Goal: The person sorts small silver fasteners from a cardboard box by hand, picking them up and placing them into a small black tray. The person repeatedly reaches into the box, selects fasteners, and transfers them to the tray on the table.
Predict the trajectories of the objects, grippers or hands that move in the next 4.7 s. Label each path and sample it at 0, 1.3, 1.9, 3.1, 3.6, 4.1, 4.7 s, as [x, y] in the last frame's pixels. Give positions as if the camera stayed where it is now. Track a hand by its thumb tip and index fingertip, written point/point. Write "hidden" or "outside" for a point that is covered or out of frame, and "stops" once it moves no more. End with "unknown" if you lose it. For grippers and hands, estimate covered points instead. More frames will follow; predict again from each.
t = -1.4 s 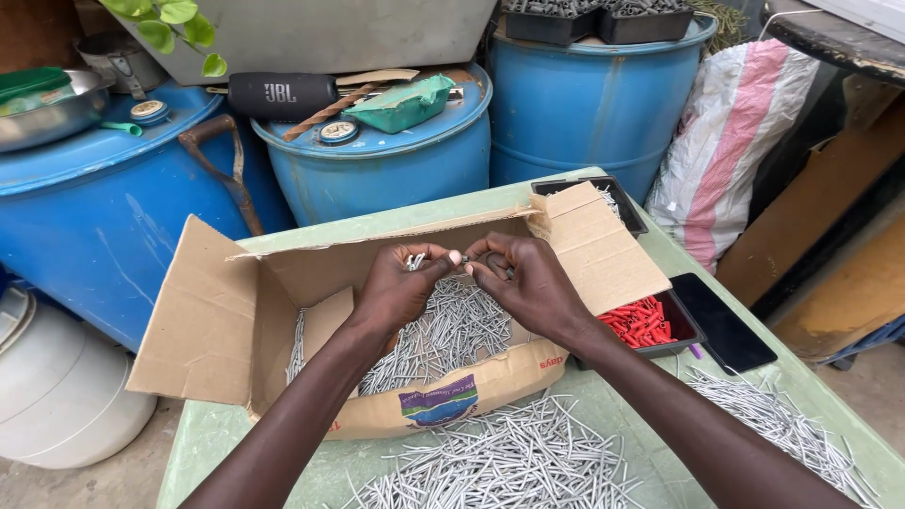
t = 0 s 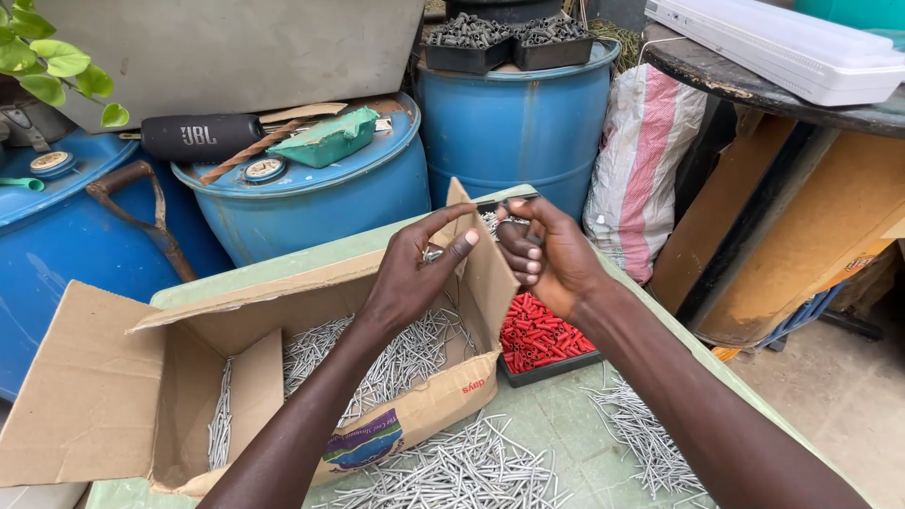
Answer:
bunch of silver nails: [430, 256] [322, 392] [344, 438] [446, 286] [433, 312] [350, 372] [349, 386]
handful of dark gray wall plugs: hidden hidden [440, 388] hidden [521, 243] hidden hidden
left hand: [470, 241]/[477, 216] [303, 327]/[379, 358] [322, 383]/[375, 391] [492, 268]/[503, 273] [458, 287]/[476, 268] [324, 334]/[359, 322] [284, 361]/[354, 327]
right hand: [515, 208]/[500, 217] [584, 193]/[570, 206] [474, 326]/[422, 333] [575, 293]/[587, 325] [512, 219]/[506, 212] [434, 376]/[434, 363] [357, 397]/[368, 383]

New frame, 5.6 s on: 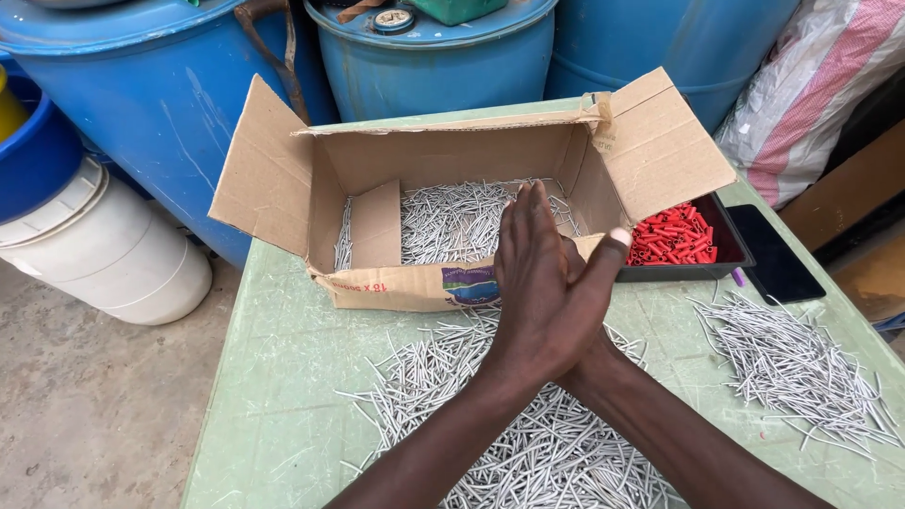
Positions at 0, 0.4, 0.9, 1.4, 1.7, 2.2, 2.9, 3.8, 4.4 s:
bunch of silver nails: [506, 311] [512, 355] hidden hidden hidden hidden hidden hidden hidden
bunch of silver nails: hidden hidden hidden hidden hidden [449, 194] [464, 190] [435, 232] [451, 192]
left hand: [590, 245]/[535, 200] [496, 213]/[500, 184] [453, 203]/[461, 164] [428, 151]/[444, 160] [412, 147]/[427, 160] [421, 171]/[436, 176] [425, 191]/[441, 178] [382, 250]/[403, 228] [439, 298]/[439, 296]
right hand: [542, 250]/[527, 272] [494, 360]/[540, 380] [532, 357]/[531, 349] [482, 200]/[470, 192] [436, 234]/[420, 219] [450, 207]/[448, 217] [439, 172]/[454, 192] [429, 247]/[422, 244] [423, 204]/[428, 213]

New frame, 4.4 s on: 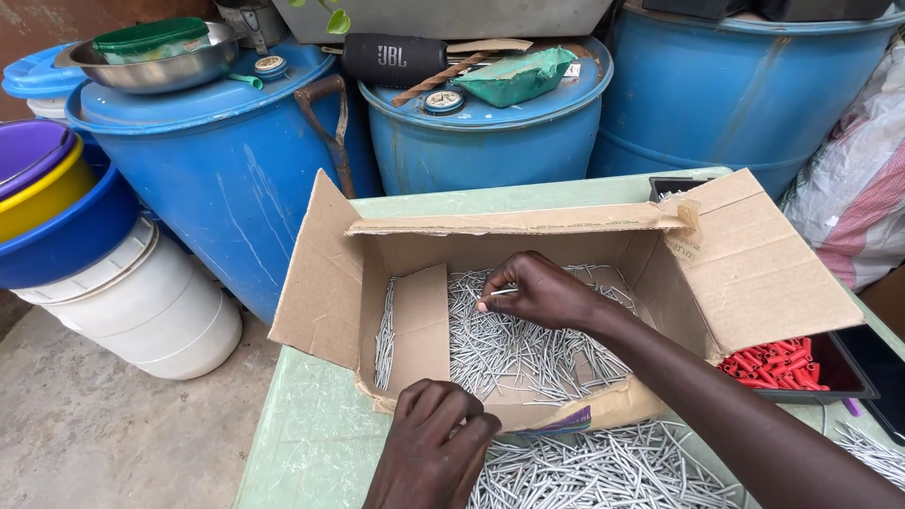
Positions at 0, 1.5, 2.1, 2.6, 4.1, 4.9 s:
bunch of silver nails: [502, 293] hidden [558, 276] [544, 286] [630, 272] [611, 258]
left hand: [494, 433]/[494, 429] [460, 337]/[465, 343] [488, 290]/[495, 290] [531, 272]/[537, 266] [521, 290]/[537, 281] [540, 269]/[548, 270]
right hand: [472, 307]/[476, 314] [491, 355]/[502, 340] [546, 289]/[552, 294] [544, 302]/[546, 313] [619, 227]/[627, 259] [587, 250]/[571, 259]

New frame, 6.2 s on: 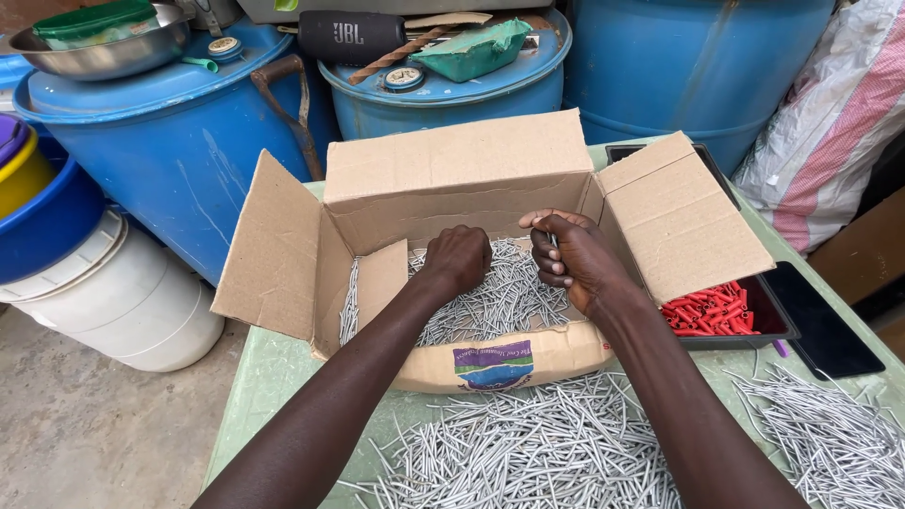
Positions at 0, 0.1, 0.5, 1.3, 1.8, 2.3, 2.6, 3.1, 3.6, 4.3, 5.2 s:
bunch of silver nails: [552, 240] [552, 242] [544, 231] [540, 239] [553, 247] [554, 230] [575, 233] [571, 239] [547, 225] [558, 251] [550, 229]
left hand: [479, 265]/[485, 267] [477, 269]/[483, 270] [503, 226]/[506, 221] [480, 274]/[492, 268] [490, 262]/[499, 264] [523, 247]/[522, 200] [501, 287]/[510, 281] [491, 254]/[491, 252] [524, 250]/[525, 250] [511, 301]/[502, 300] [506, 245]/[508, 236]
right hand: [536, 225]/[520, 223] [533, 226]/[516, 226] [513, 232]/[506, 239] [526, 221]/[508, 215] [533, 225]/[520, 218] [521, 218]/[521, 229] [569, 195]/[561, 215] [573, 198]/[560, 210] [521, 218]/[519, 224] [535, 211]/[520, 216] [528, 223]/[515, 234]

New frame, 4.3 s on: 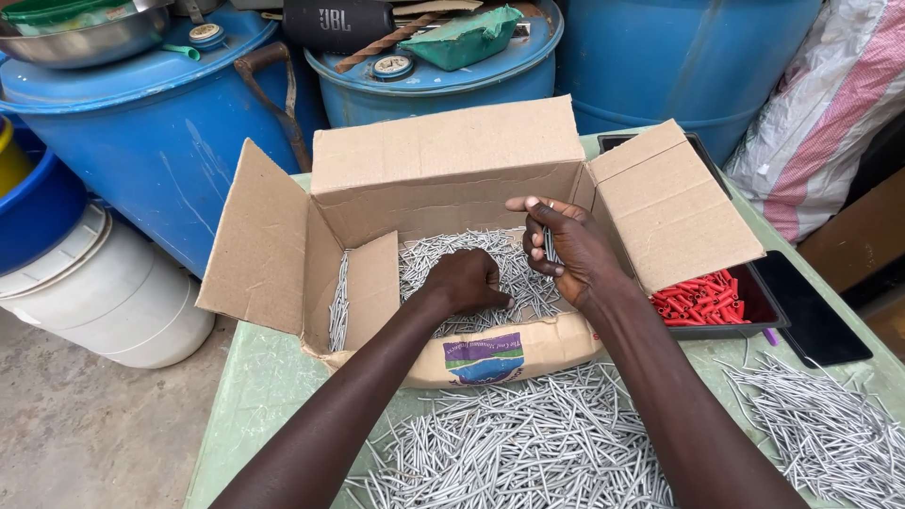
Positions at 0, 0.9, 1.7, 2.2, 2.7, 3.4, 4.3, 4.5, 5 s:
bunch of silver nails: [549, 243] [540, 221] [546, 230] [555, 228] [546, 219] [550, 236] [571, 220] [564, 224] [560, 214]
left hand: [502, 294]/[492, 294] [496, 237]/[498, 228] [498, 237]/[506, 234] [489, 275]/[493, 274] [496, 223]/[500, 221] [481, 260]/[484, 265] [506, 230]/[512, 229] [509, 249]/[514, 243] [503, 217]/[513, 210]
right hand: [525, 202]/[510, 208] [518, 215]/[504, 227] [528, 196]/[516, 209] [542, 185]/[533, 202] [518, 210]/[510, 216] [533, 187]/[531, 214] [581, 174]/[565, 191] [568, 181]/[552, 188] [531, 191]/[524, 201]

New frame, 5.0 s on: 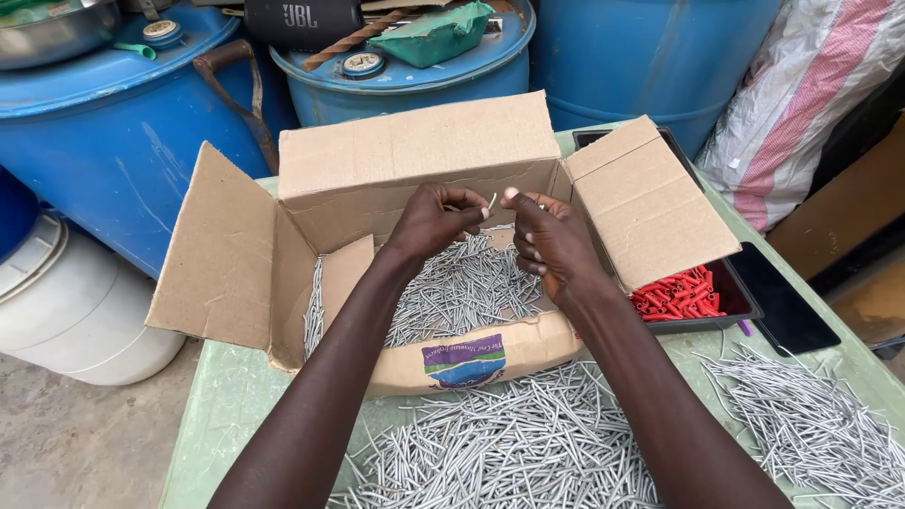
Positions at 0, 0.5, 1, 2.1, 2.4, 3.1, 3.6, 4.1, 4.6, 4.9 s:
bunch of silver nails: [539, 215] [530, 220] [530, 230] [524, 215] [537, 227] [532, 233] [525, 212] [531, 227] stops
left hand: [481, 219]/[491, 211] [472, 248]/[483, 246] [448, 259]/[460, 262] [488, 226]/[494, 219] [483, 262]/[479, 260] [484, 266]/[474, 271] [498, 224]/[497, 224] [486, 289]/[487, 279] [478, 247]/[481, 247] [464, 216]/[468, 211]
right hand: [509, 193]/[502, 203] [519, 187]/[513, 195] [515, 191]/[507, 201] [492, 208]/[492, 209] [529, 186]/[522, 200] [517, 190]/[517, 208] [499, 204]/[500, 212] [524, 186]/[516, 200] [521, 192]/[507, 201] [522, 194]/[506, 196]

